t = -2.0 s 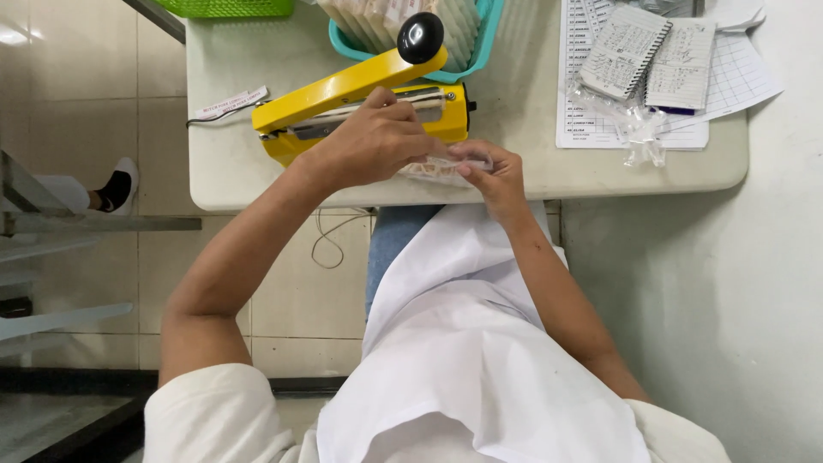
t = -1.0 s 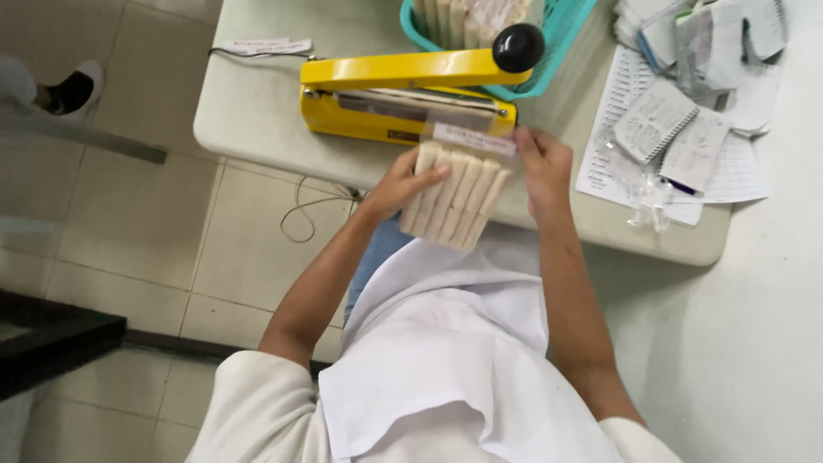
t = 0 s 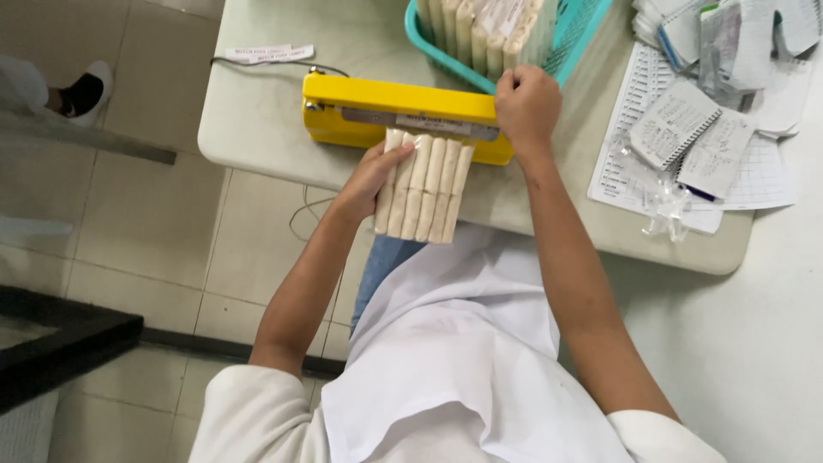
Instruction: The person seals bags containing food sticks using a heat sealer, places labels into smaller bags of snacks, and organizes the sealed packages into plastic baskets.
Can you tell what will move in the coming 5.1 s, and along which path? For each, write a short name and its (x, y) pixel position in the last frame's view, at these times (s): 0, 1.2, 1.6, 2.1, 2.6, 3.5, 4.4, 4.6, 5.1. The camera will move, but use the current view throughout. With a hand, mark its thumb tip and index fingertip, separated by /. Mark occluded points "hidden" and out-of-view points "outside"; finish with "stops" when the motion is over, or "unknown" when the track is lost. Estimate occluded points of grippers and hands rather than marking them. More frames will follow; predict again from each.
clear bag of food sticks: (423, 183) hidden outside outside stops
teal plastic basket: (512, 32) outside outside outside outside outside stops
printed paper label: (432, 125) hidden hidden hidden hidden hidden hidden hidden outside
right hand: (511, 75)/(520, 103) (570, 36)/(608, 11) (581, 57)/(612, 28) (574, 43)/(611, 32) outside/(613, 13) (643, 43)/(638, 47) outside outside outside

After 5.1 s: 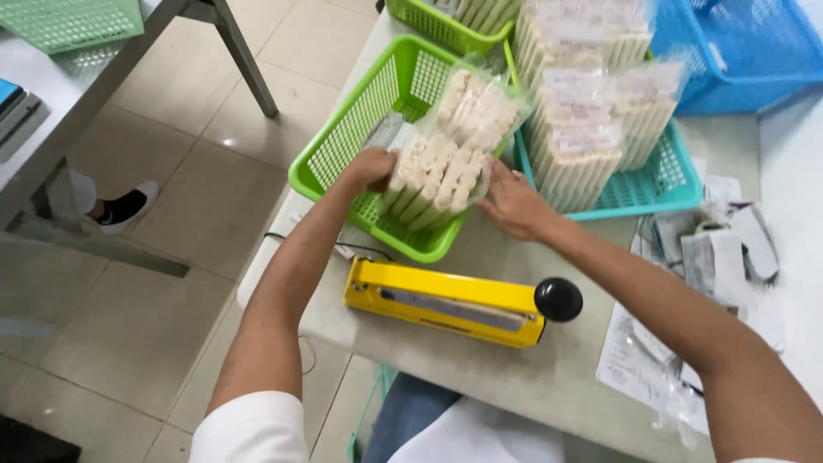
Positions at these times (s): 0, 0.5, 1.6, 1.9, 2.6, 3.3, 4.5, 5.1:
spiral notebook with red edge: (385, 132) (385, 132) (385, 132) (385, 132) (385, 132) (385, 132) (402, 133) (392, 138)
left hand: (404, 156)/(396, 165) (408, 136)/(405, 153) (425, 169)/(420, 163) (419, 181)/(415, 172) (425, 105)/(424, 111) (488, 85)/(466, 105) (390, 142)/(383, 124) (394, 160)/(372, 156)
right hand: (476, 196)/(479, 159) (442, 194)/(462, 146) (465, 174)/(466, 135) (468, 171)/(469, 132) (508, 155)/(513, 151) (521, 120)/(507, 124) (524, 152)/(520, 171) outside/(802, 398)

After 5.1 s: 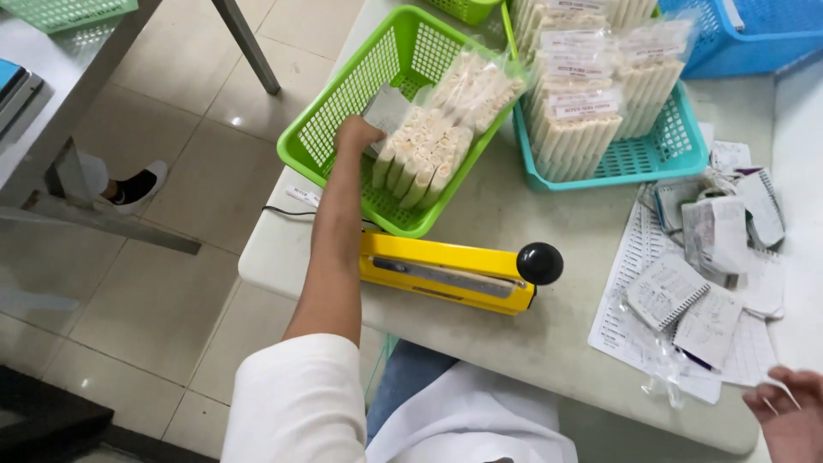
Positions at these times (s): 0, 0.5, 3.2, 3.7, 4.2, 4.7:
spiral notebook with red edge: (386, 113) (398, 70) (655, 280) stops
bunch of paper labels: hidden hidden (359, 151) (317, 149) (250, 261) (286, 248)
left hand: (386, 136)/(364, 132) (382, 97)/(367, 90) (343, 151)/(340, 132) (297, 121)/(296, 126) (244, 265)/(250, 255) (266, 242)/(276, 240)
right hand: outside/(798, 374) (669, 376)/(641, 368) unknown

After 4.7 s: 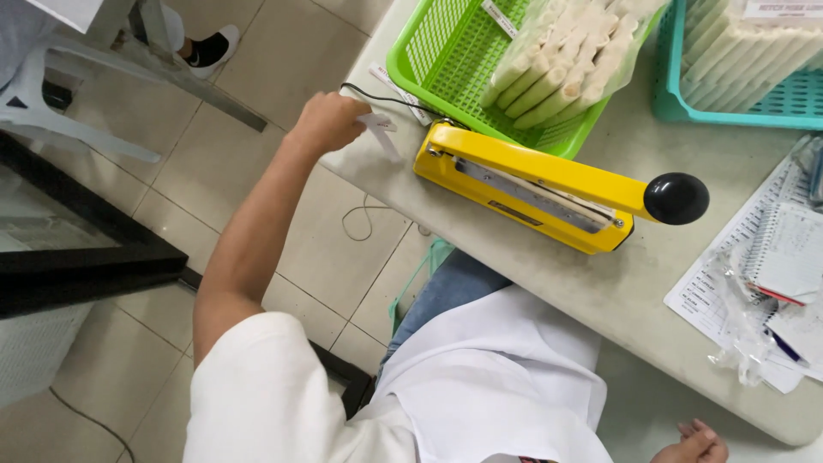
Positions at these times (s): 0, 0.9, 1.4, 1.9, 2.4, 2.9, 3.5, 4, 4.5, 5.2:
bunch of paper labels: (377, 131) (378, 153) stops
printed paper label: (500, 18) (500, 18) (447, 72) (387, 133) stops
clear bag of food sticks: hidden hidden hidden hidden hidden (517, 68) (510, 57) (571, 311) (569, 304) (571, 345)
left hand: (356, 122)/(364, 122) (431, 11)/(450, 13) (492, 2)/(479, 8) (374, 112)/(399, 115) (381, 140)/(401, 121) (386, 82)/(385, 75) outside/(496, 29) (580, 274)/(607, 273) (552, 312)/(573, 282) (551, 342)/(579, 316)
right hand: (718, 432)/(702, 423) (712, 425)/(693, 419) (736, 449)/(713, 439) (716, 425)/(699, 417) (704, 457)/(685, 447) (698, 454)/(680, 443) (710, 458)/(695, 444) (551, 318)/(574, 286) (560, 317)/(577, 291) (597, 348)/(593, 339)

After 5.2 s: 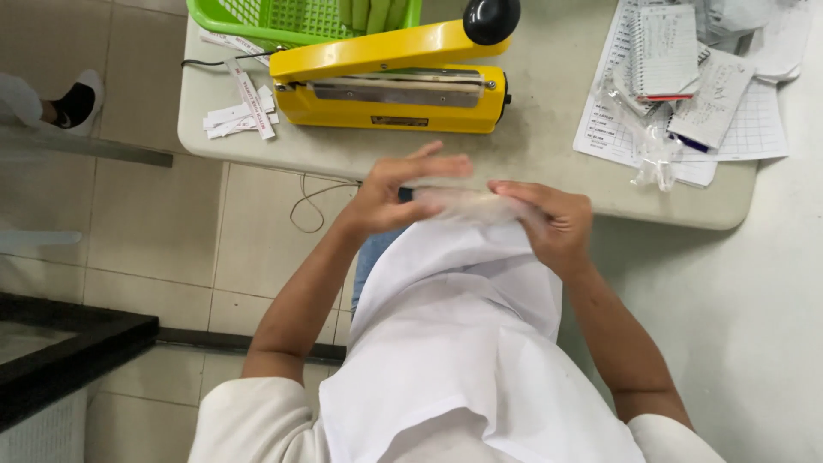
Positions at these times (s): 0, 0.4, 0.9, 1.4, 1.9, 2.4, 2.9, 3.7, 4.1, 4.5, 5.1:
green plastic basket: (304, 19) (304, 19) (304, 19) outside outside outside stops
clear bag of food sticks: (465, 205) (459, 181) (419, 131) (408, 137) (401, 132) (398, 130) (401, 134) (402, 136) (435, 154) (451, 148) (460, 155)
left hand: (446, 210)/(465, 175) (451, 184)/(448, 146) (411, 140)/(405, 116) (398, 147)/(395, 121) (393, 142)/(390, 120) (391, 137)/(389, 113) (392, 139)/(385, 110) (394, 133)/(384, 108) (421, 171)/(426, 125) (440, 165)/(438, 126) (264, 122)/(256, 132)
right hand: (502, 202)/(497, 196) (518, 117)/(513, 123) (473, 59)/(479, 45) outside/(436, 15) outside (456, 11)/(478, 27) (478, 46)/(485, 68) (474, 38)/(480, 60) (500, 114)/(482, 127) (495, 148)/(496, 142) (502, 145)/(503, 145)

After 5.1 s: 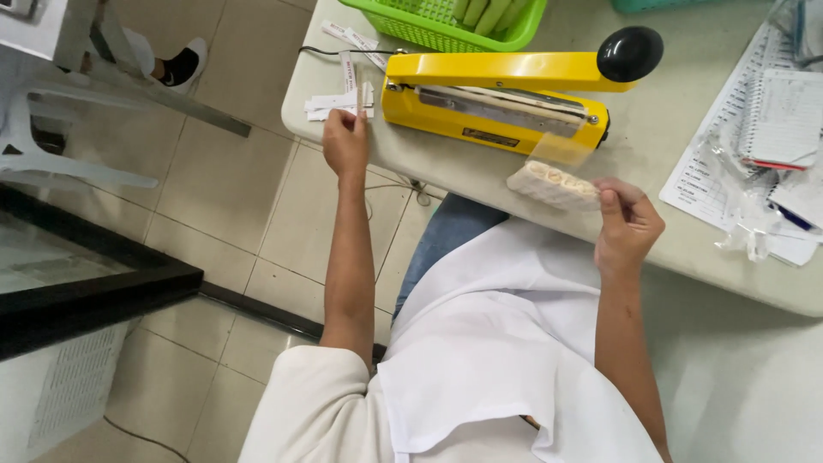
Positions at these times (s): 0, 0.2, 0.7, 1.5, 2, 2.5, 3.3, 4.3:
printed paper label: (350, 82) (355, 75) (586, 155) (609, 172) (607, 181) (594, 179) (577, 168) (523, 118)
clear bag of food sticks: (556, 184) (559, 185) (559, 187) (559, 187) (572, 192) (579, 191) (570, 183) (508, 178)
left hand: (363, 114)/(353, 122) (355, 104)/(351, 98) (567, 136)/(558, 137) (591, 130)/(581, 145) (596, 165)/(589, 168) (580, 180)/(576, 167) (547, 204)/(556, 154) (498, 150)/(499, 140)
right hand: (603, 183)/(602, 183) (607, 188)/(609, 181) (602, 198)/(605, 192) (594, 198)/(603, 188) (604, 198)/(609, 187) (608, 187)/(609, 178) (638, 183)/(620, 183) (594, 75)/(608, 98)

